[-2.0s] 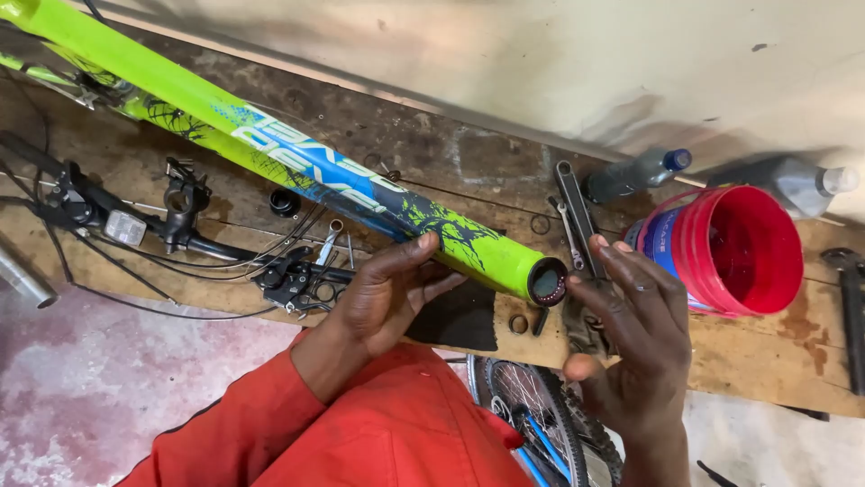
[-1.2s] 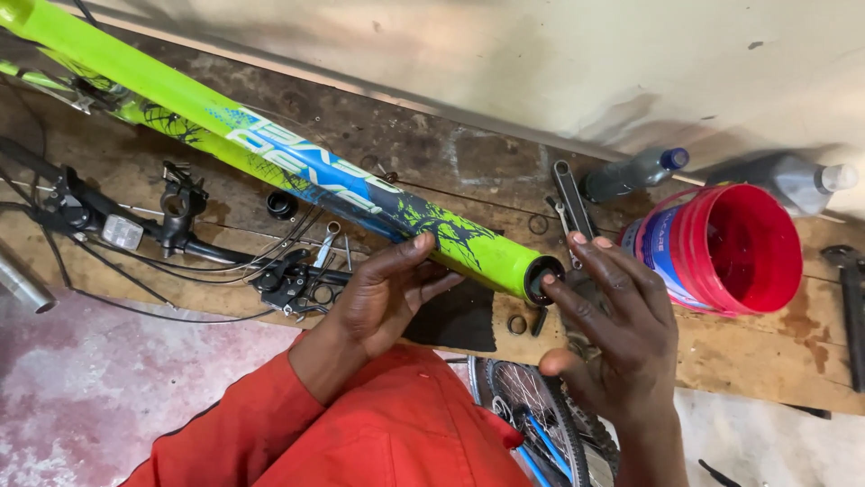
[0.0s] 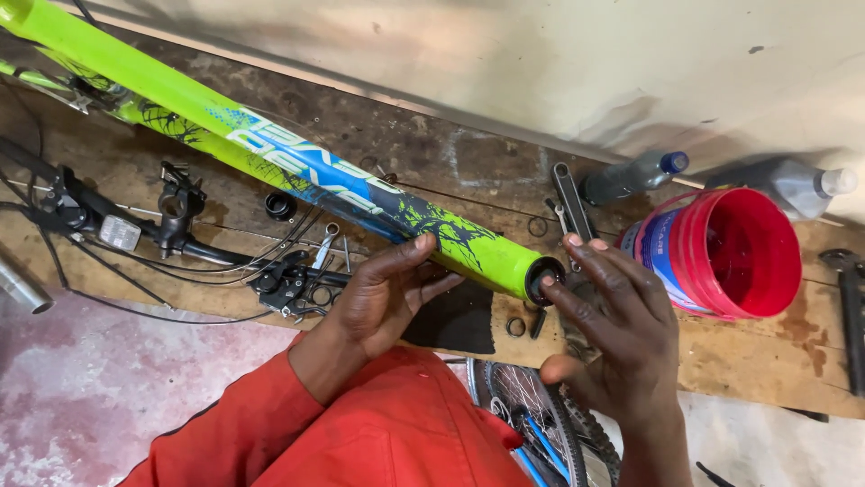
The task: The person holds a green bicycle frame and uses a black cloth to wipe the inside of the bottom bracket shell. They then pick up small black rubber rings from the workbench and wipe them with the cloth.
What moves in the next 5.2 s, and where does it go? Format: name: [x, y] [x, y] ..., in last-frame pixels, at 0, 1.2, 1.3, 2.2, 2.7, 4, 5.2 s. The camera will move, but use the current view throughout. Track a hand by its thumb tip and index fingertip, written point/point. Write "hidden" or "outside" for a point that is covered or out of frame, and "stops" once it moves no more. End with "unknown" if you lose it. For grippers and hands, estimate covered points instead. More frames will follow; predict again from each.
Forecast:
right hand: [541, 377]/[544, 286] [680, 360]/[558, 308] [675, 359]/[566, 307] [666, 392]/[556, 307] [475, 345]/[490, 307] [430, 328]/[444, 291] [455, 322]/[459, 295]

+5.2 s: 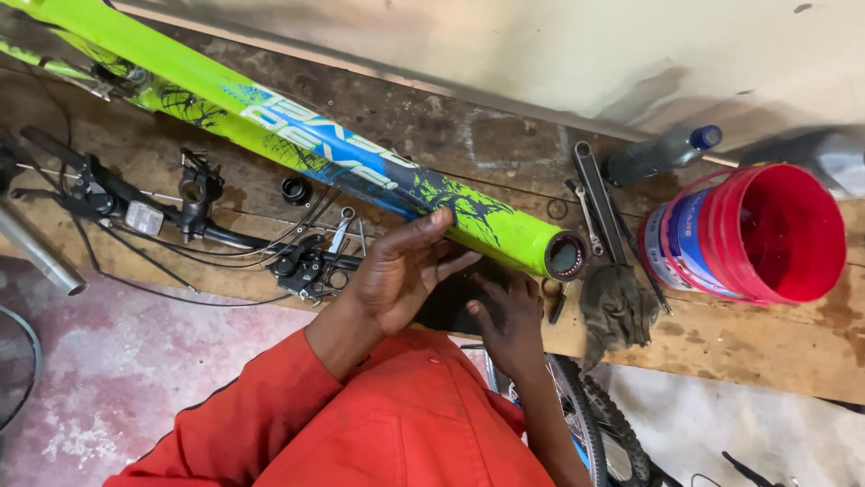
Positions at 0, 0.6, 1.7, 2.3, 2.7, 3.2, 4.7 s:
right hand: [468, 302]/[472, 276] [447, 309]/[466, 279] [453, 283]/[465, 275] [465, 279]/[459, 262] [462, 269]/[458, 260] [459, 273]/[461, 275] [597, 256]/[607, 252]

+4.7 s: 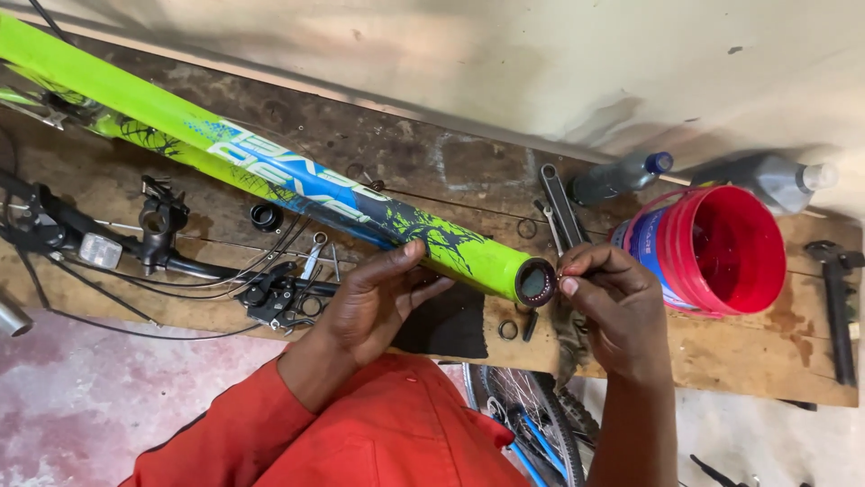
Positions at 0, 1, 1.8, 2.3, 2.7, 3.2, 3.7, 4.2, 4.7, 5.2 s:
right hand: [563, 281]/[572, 277] [550, 277]/[553, 271] [597, 304]/[553, 276] [588, 304]/[554, 295] [590, 314]/[544, 293] [609, 305]/[624, 262] [703, 317]/[711, 278] [708, 312]/[715, 280] [506, 326]/[518, 308] [421, 323]/[435, 278]

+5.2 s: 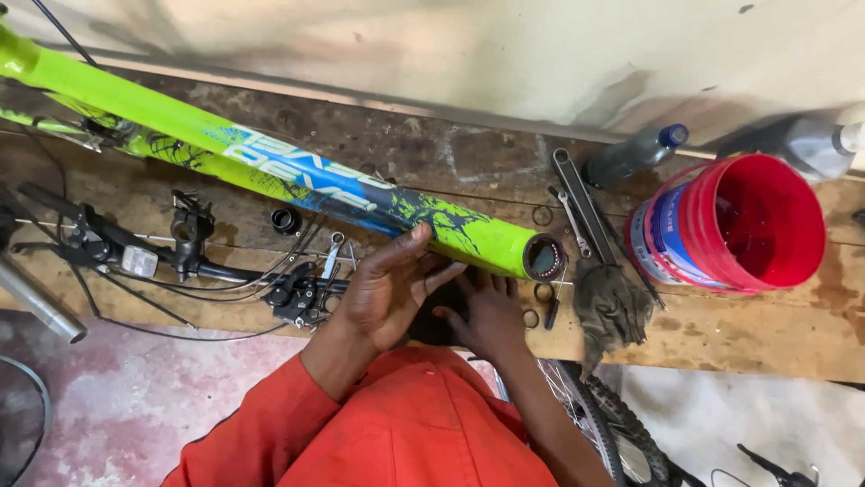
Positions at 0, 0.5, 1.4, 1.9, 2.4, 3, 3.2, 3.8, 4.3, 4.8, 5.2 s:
right hand: [438, 315]/[450, 270] [438, 319]/[447, 276] [444, 312]/[453, 273] [458, 296]/[456, 276] [471, 288]/[462, 276] [467, 285]/[466, 284] [453, 275]/[457, 278] [570, 276]/[565, 272] [564, 262]/[565, 258] [559, 265]/[565, 256] [562, 258]/[560, 254]

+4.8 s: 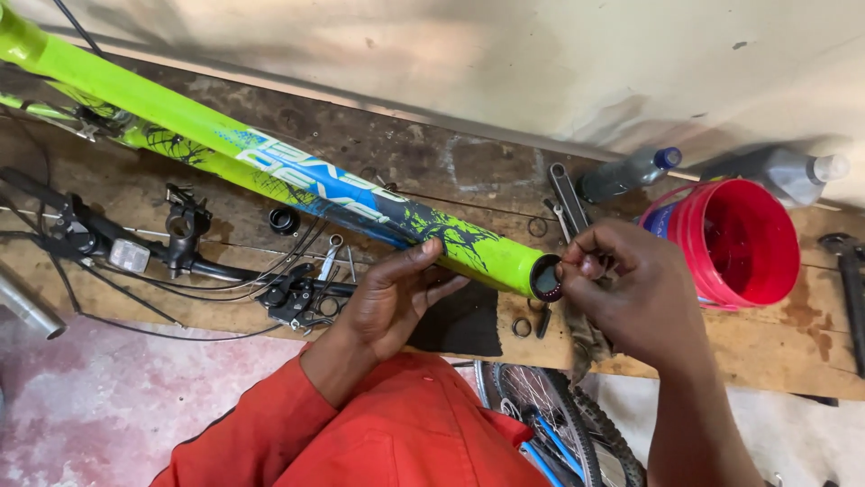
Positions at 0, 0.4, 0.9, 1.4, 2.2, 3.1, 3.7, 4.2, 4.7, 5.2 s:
right hand: [566, 277]/[572, 269] [570, 270]/[569, 266] [569, 272]/[569, 270] [566, 271]/[570, 274] [610, 298]/[553, 280] [627, 283]/[611, 268] [481, 311]/[484, 303] [478, 310]/[483, 307] [474, 301]/[471, 294] [472, 308]/[465, 294]

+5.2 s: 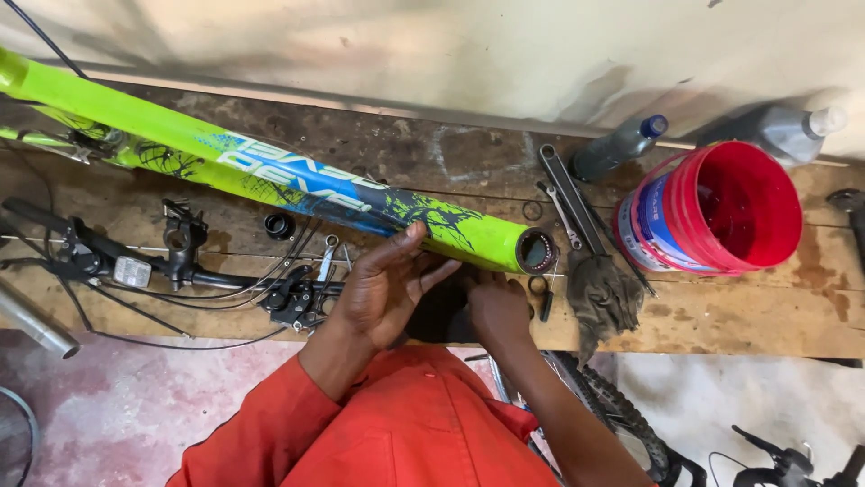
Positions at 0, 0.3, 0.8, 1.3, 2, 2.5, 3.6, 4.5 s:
right hand: [474, 297]/[466, 284] [474, 301]/[470, 295] [467, 302]/[464, 290] [483, 306]/[484, 294] [456, 334]/[468, 303] [479, 312]/[482, 285] [585, 248]/[591, 244] [542, 256]/[552, 243]

